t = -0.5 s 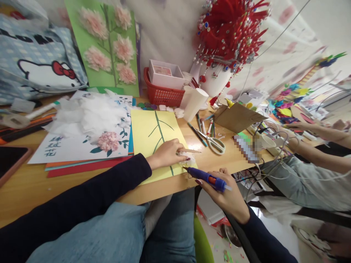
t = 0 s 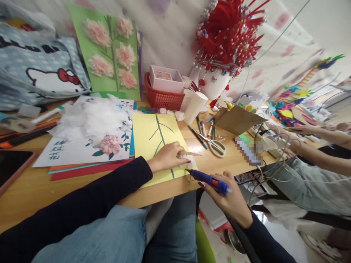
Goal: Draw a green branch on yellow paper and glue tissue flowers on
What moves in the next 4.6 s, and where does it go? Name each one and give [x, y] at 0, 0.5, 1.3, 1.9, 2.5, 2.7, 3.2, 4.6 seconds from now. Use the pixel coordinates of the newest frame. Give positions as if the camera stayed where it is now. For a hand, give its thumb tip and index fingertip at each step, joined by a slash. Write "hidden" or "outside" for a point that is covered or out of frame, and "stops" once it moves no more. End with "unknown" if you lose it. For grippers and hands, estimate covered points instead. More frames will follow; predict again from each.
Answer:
blue hot glue gun: [211, 180] [213, 182] [214, 181] [211, 184] [211, 182] [213, 183] [214, 184] [255, 142]
thin wooden stick tool: [190, 153] [191, 153] [190, 153] [190, 154] [190, 154] [190, 153] [185, 140] [167, 147]
left hand: [189, 161]/[181, 159] [190, 162]/[181, 159] [188, 160]/[180, 159] [189, 161]/[181, 158] [189, 161]/[181, 158] [189, 160]/[181, 158] [187, 145]/[184, 147] [175, 140]/[180, 151]
right hand: [199, 182]/[207, 191] [200, 183]/[209, 191] [202, 181]/[214, 191] [199, 185]/[208, 193] [199, 183]/[209, 190] [201, 183]/[212, 190] [202, 184]/[212, 193] unknown

